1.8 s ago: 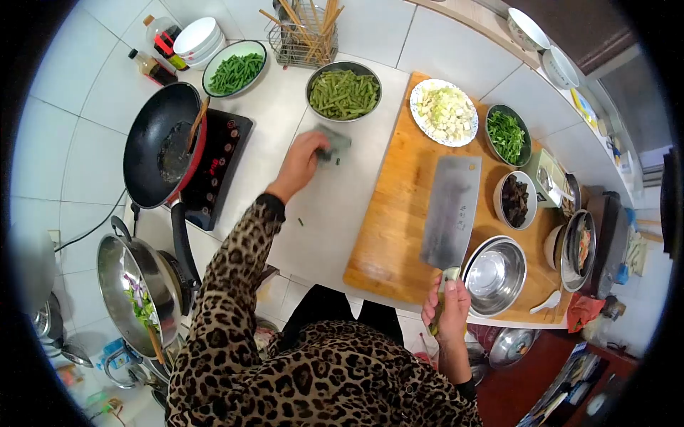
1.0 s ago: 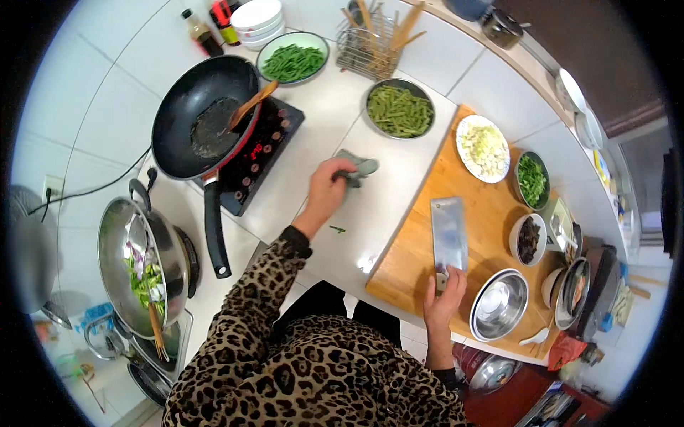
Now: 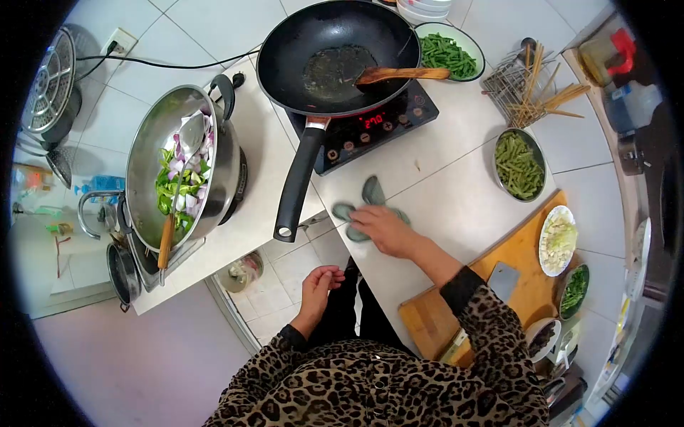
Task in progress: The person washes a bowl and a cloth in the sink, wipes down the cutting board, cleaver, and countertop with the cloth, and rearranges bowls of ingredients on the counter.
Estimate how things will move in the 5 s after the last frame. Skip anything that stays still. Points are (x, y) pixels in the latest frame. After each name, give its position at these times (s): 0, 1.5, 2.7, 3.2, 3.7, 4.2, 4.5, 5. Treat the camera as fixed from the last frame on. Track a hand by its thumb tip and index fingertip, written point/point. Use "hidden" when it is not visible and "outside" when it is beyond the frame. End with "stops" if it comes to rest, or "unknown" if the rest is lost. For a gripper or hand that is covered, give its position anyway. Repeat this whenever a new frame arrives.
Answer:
gray-green cloth: (369, 210) (336, 283) (317, 176) (213, 245) (173, 278) (144, 297) (179, 317) (277, 318)
left hand: (329, 271)/(338, 269) (325, 270)/(338, 266) (266, 282)/(279, 280) (238, 306)/(243, 305) (199, 303)/(211, 305) (200, 346)/(209, 342) (196, 352)/(205, 346) (188, 340)/(197, 336)
right hand: (372, 234)/(356, 224) (350, 290)/(341, 270) (325, 190)/(325, 166) (225, 256)/(213, 243) (182, 290)/(171, 278) (153, 307)/(148, 303) (186, 318)/(177, 315) (274, 306)/(273, 299)

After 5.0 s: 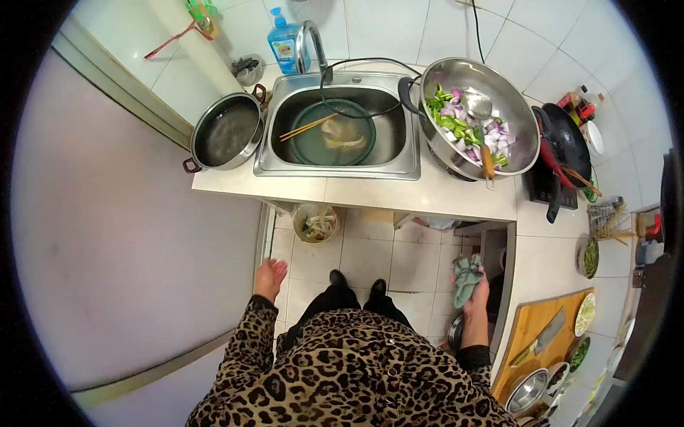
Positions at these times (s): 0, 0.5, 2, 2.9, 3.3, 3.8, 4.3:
gray-green cloth: (466, 279) (350, 189) (319, 148) (314, 116) (321, 154) (322, 140) (318, 114)
left hand: (267, 258)/(275, 259) (341, 190)/(343, 179) (318, 136)/(315, 144) (304, 128)/(300, 122) (313, 152)/(317, 141) (323, 156)/(324, 133) (310, 119)/(318, 102)
right hand: (481, 267)/(470, 262) (364, 179)/(355, 170) (323, 130)/(330, 133) (323, 106)/(327, 107) (331, 159)/(332, 157) (317, 131)/(319, 129) (336, 108)/(326, 113)

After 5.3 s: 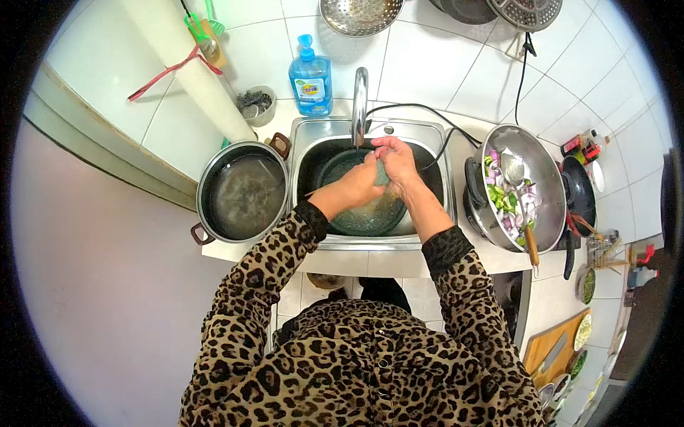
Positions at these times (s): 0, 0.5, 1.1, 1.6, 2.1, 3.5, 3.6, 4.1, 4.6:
gray-green cloth: (381, 173) (373, 167) (371, 174) hidden hidden (398, 198) (400, 200) (406, 204) (367, 208)
pair of wooden chopsticks: (314, 193) (314, 193) (314, 193) (314, 193) (314, 193) (346, 178) (348, 178) (344, 185) (331, 187)
left hand: (383, 189)/(376, 155) (372, 169)/(372, 171) (371, 154)/(376, 173) (376, 164)/(371, 175) (387, 175)/(375, 178) (347, 191)/(340, 173) (335, 188)/(334, 171) (332, 201)/(327, 199) (316, 215)/(318, 223)
right hand: (378, 154)/(371, 142) (384, 178)/(386, 143) (376, 165)/(370, 145) (372, 181)/(375, 175) (367, 188)/(369, 185) (396, 199)/(398, 201) (402, 198)/(397, 200) (409, 205)/(410, 195) (361, 214)/(366, 201)

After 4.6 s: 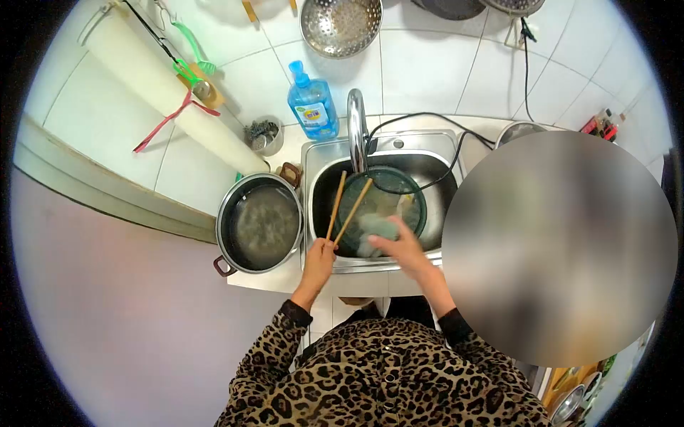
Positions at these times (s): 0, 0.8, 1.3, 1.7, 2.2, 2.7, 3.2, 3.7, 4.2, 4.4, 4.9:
gray-green cloth: (377, 232) (345, 216) (495, 202) (475, 322) (518, 396) (545, 386) (582, 341) (581, 354) (583, 341) (572, 337) (503, 313)
pair of wooden chopsticks: (345, 209) (349, 182) (444, 273) (546, 279) (561, 379) (577, 385) hidden (606, 361) stops
left hand: (329, 242)/(333, 248) (333, 235)/(338, 240) (402, 276)/(410, 283) (451, 295)/(481, 286) (533, 387)/(533, 381) (551, 385)/(551, 386) (586, 342)/(583, 346) (585, 357)/(584, 348) (590, 335)/(588, 328) (579, 326)/(577, 320) (502, 295)/(500, 289)
right hand: (371, 238)/(376, 224) (338, 217)/(349, 204) (481, 199)/(495, 205) (460, 331)/(478, 326) (534, 405)/(540, 391) (584, 376)/(576, 375) unknown

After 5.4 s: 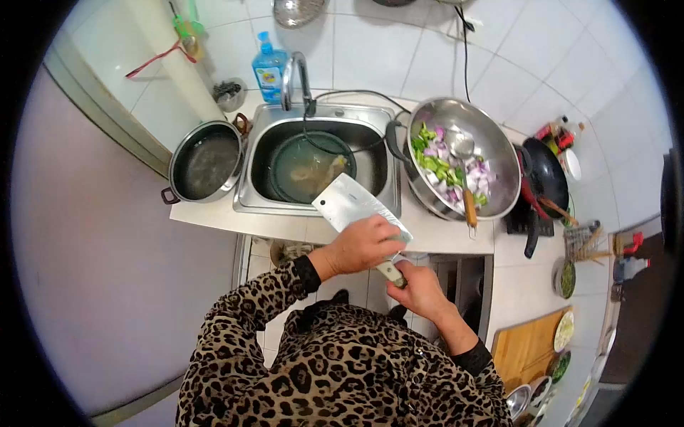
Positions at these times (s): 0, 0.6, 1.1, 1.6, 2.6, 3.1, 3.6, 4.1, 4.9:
gray-green cloth: (391, 237) (334, 179) (261, 179) (365, 163) (450, 309) (520, 342) (548, 351) (531, 360) (531, 360)
steel cleaver: (355, 208) (370, 203) (357, 210) (362, 163) (515, 344) (511, 349) (514, 359) stops
stack of empty steel bowls: (517, 402) (517, 402) (517, 402) (517, 402) (517, 402) (517, 402) (517, 402) (515, 409) outside
left hand: (386, 254)/(399, 246) (332, 181)/(336, 167) (253, 162)/(251, 154) (364, 168)/(369, 148) (471, 284)/(469, 294) (538, 327)/(534, 332) (564, 340)/(560, 343) (540, 349)/(540, 345) (536, 332)/(534, 332)
right hand: (389, 285)/(397, 270) (390, 264)/(397, 252) (384, 268)/(389, 273) (374, 225)/(387, 241) (504, 379)/(500, 380) (505, 374)/(505, 377) (510, 390)/(513, 388) (503, 424)/(496, 419) outside

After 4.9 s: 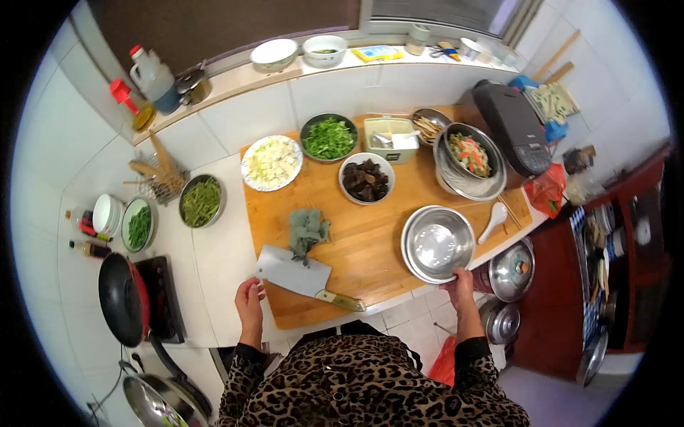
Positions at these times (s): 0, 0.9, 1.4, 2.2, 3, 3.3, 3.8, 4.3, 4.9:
steel bowl of tofu strips: (430, 127) (430, 127) (430, 127) (434, 120) (445, 66) (336, 96) (191, 233) (141, 199) (142, 201)
left hand: (253, 286)/(257, 279) (272, 231)/(278, 225) (435, 106)/(437, 103) (423, 103)/(422, 101) (419, 43)/(416, 41) (289, 93)/(282, 96) (186, 258)/(184, 264) (149, 212)/(146, 218) (148, 211)/(147, 221)
right hand: (455, 267)/(450, 264) (425, 317)/(419, 319) (444, 330)/(440, 332) (447, 325)/(441, 330) (442, 321)/(438, 319) (434, 311)/(432, 311) (400, 302)/(401, 303) (393, 309)/(394, 312) (393, 318)/(393, 322)

